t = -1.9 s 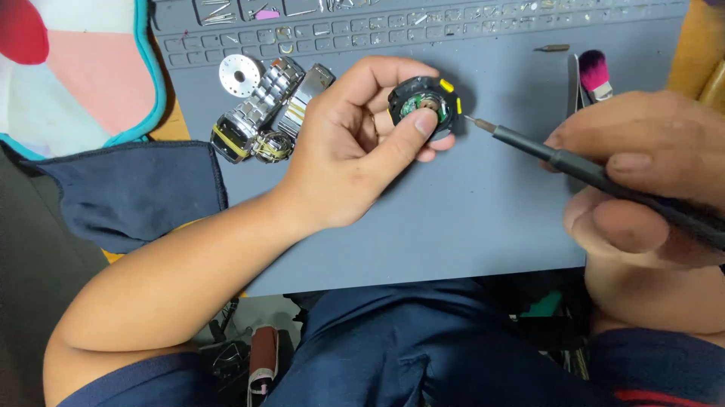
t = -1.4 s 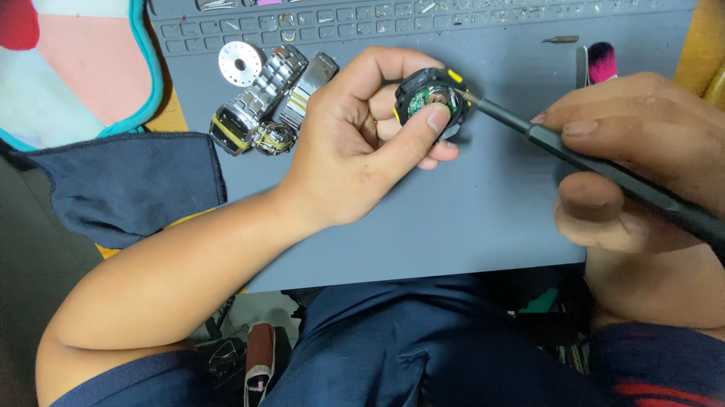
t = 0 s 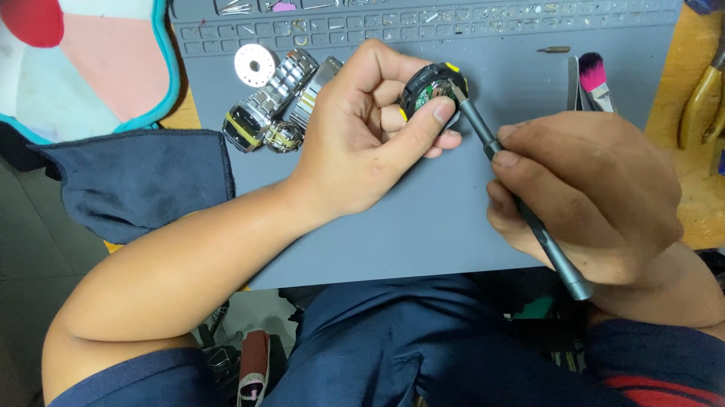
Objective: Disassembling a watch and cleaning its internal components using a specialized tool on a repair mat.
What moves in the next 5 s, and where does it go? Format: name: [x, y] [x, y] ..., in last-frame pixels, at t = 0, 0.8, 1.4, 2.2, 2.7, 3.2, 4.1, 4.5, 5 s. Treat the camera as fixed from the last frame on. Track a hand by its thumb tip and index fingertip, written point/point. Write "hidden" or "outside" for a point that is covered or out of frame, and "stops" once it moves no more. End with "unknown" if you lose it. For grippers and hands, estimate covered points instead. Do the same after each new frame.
black watch case: [434, 95] [431, 96] [435, 93] [435, 103] [429, 114] [427, 101] [419, 88] [418, 87] [439, 103]
dark precision screwdriver: [521, 198] [521, 193] [554, 173] [570, 183] [583, 184] [592, 172] [476, 168] [533, 123] [705, 49]
round green circuit module: [434, 96] [431, 98] [439, 95] [436, 113] [429, 125] [430, 123] [442, 153] [500, 122] [509, 93]
left hand: [445, 113]/[432, 91] [443, 113]/[422, 91] [443, 108]/[435, 78] [421, 90]/[468, 57] [420, 102]/[473, 93] [427, 98]/[461, 74] [421, 88]/[443, 50] [419, 82]/[445, 48] [439, 98]/[471, 65]
right hand: [492, 184]/[501, 166] [494, 185]/[499, 162] [519, 171]/[523, 137] [530, 188]/[522, 139] [545, 182]/[533, 150] [579, 184]/[562, 149] [444, 148]/[448, 144] [508, 136]/[518, 108] [647, 48]/[620, 29]

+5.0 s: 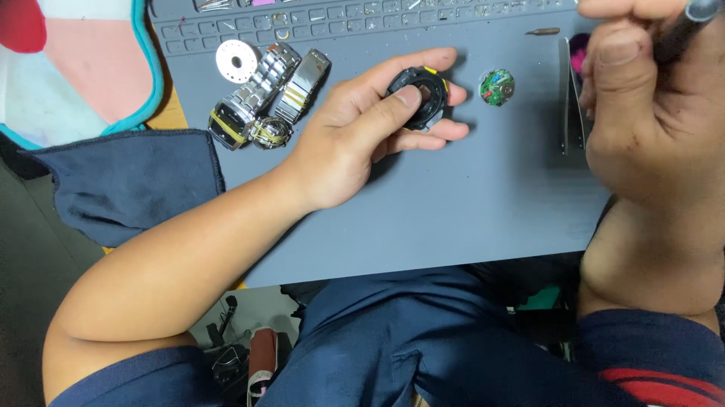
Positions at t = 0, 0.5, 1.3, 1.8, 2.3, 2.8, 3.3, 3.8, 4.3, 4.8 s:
dark precision screwdriver: [680, 32] [629, 90] [529, 163] [518, 161] stops
left hand: [415, 93]/[450, 58] [395, 76]/[444, 49] [417, 98]/[449, 79] [414, 94]/[445, 68] [413, 100]/[439, 46] [412, 97]/[443, 58] stops
right hand: [621, 33]/[595, 15] [680, 124]/[616, 71] [473, 154]/[470, 121] [467, 145]/[465, 119] [470, 150]/[463, 119] stops

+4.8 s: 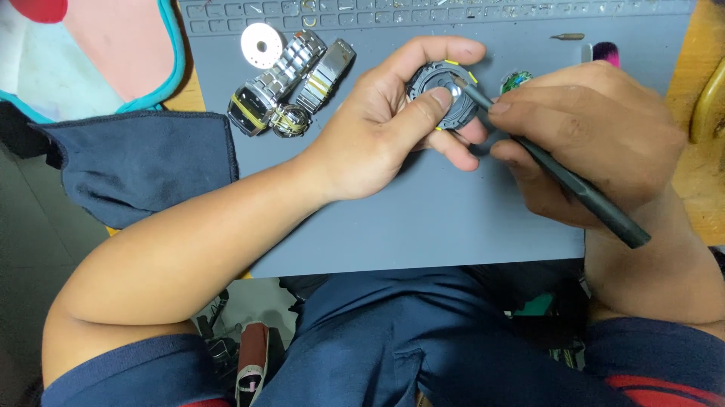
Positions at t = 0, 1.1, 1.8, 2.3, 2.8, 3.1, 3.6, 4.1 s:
black watch case: [443, 96] [441, 100] [437, 101] [437, 101] [437, 102] [443, 112] [445, 124] [448, 120]
dark precision screwdriver: [549, 163] [548, 164] [538, 169] [536, 175] [557, 172] [610, 141] [595, 121] [643, 129]
small yellow watch button: [472, 78] [472, 83] [468, 84] [467, 84] [466, 85] [468, 99] [468, 115] [472, 118]
left hand: [447, 93]/[476, 56] [446, 91]/[476, 66] [447, 89]/[474, 68] [446, 90]/[475, 68] [447, 91]/[476, 66] [455, 103]/[476, 83] [457, 115]/[475, 99] [465, 115]/[470, 102]
right hand: [506, 146]/[496, 118] [502, 142]/[493, 123] [489, 147]/[486, 125] [488, 154]/[487, 128] [502, 153]/[500, 125] [552, 130]/[542, 88] [540, 94]/[527, 83] [565, 110]/[540, 101]

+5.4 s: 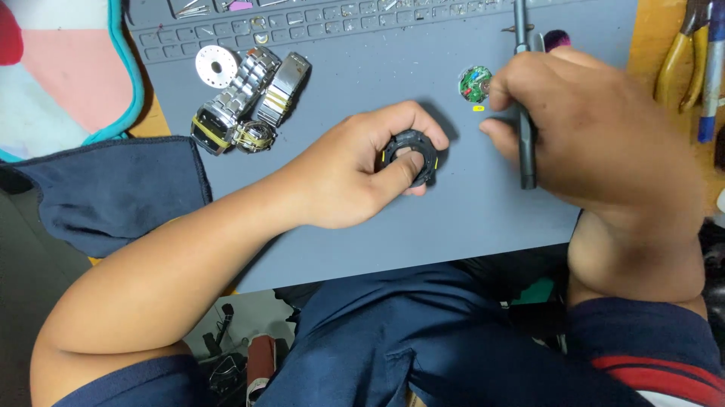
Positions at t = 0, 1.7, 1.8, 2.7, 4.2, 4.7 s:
black watch case: [409, 158] [406, 175] [402, 171] [379, 92] [394, 111] [395, 111]
dark precision screwdriver: [526, 96] hidden hidden [530, 141] [499, 155] [496, 158]
small yellow watch button: hidden hidden hidden [356, 72] [398, 81] [396, 81]
left hand: [415, 155]/[439, 151] [404, 182]/[426, 175] [402, 177]/[425, 166] [382, 82]/[405, 46] [399, 103]/[427, 78] [397, 100]/[425, 82]

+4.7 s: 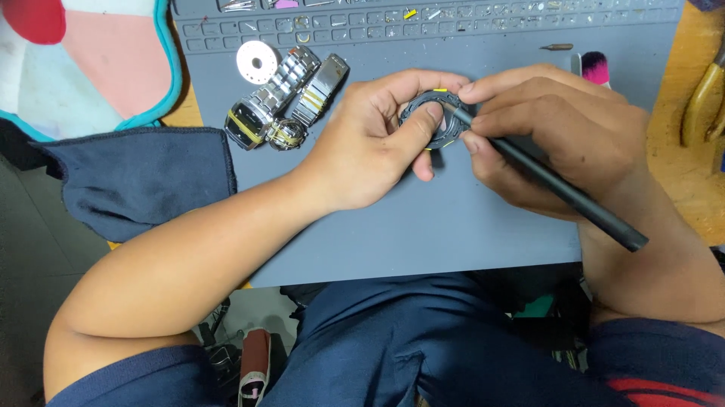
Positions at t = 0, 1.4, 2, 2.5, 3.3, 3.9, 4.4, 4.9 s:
black watch case: [435, 119] [432, 115] [430, 114] [430, 112] [429, 109] [420, 110] [422, 114] [426, 116]
dark precision screwdriver: [542, 174] [535, 176] [537, 169] [532, 174] [522, 180] [598, 180] [553, 192] [531, 184]
small yellow watch button: [441, 89] [438, 86] [436, 85] [438, 83] [439, 69] [440, 59] stops
left hand: [440, 109]/[468, 92] [437, 108]/[465, 84] [434, 107]/[463, 83] [436, 104]/[464, 80] [441, 103]/[458, 60] [430, 96]/[424, 80] [433, 107]/[445, 79] [431, 108]/[453, 85]
right hand: [467, 131]/[479, 129] [464, 126]/[476, 127] [459, 130]/[473, 124] [460, 129]/[474, 125] [447, 134]/[476, 133] [516, 139]/[508, 123] [483, 143]/[483, 143] [474, 133]/[474, 139]

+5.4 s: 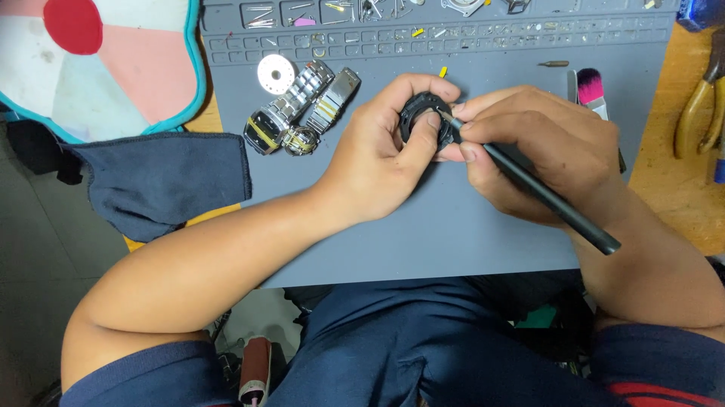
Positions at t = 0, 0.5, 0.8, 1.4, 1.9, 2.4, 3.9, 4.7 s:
dark precision screwdriver: [526, 180] [525, 178] [528, 179] [521, 178] [490, 189] [535, 177] [509, 180] [587, 89]
small yellow watch button: [445, 99] [442, 98] [444, 100] [445, 98] [443, 92] hidden [440, 91] [497, 62]
left hand: [436, 113]/[454, 96] [437, 111]/[455, 93] [437, 114]/[456, 93] [438, 114]/[456, 88] [431, 112]/[454, 77] [426, 105]/[445, 86] [431, 106]/[454, 78] [437, 117]/[462, 105]
right hand: [470, 134]/[474, 137] [473, 133]/[473, 134] [472, 136]/[473, 136] [461, 138]/[469, 130] [455, 141]/[457, 139] [473, 132]/[476, 130] [458, 131]/[463, 132] [533, 57]/[532, 44]

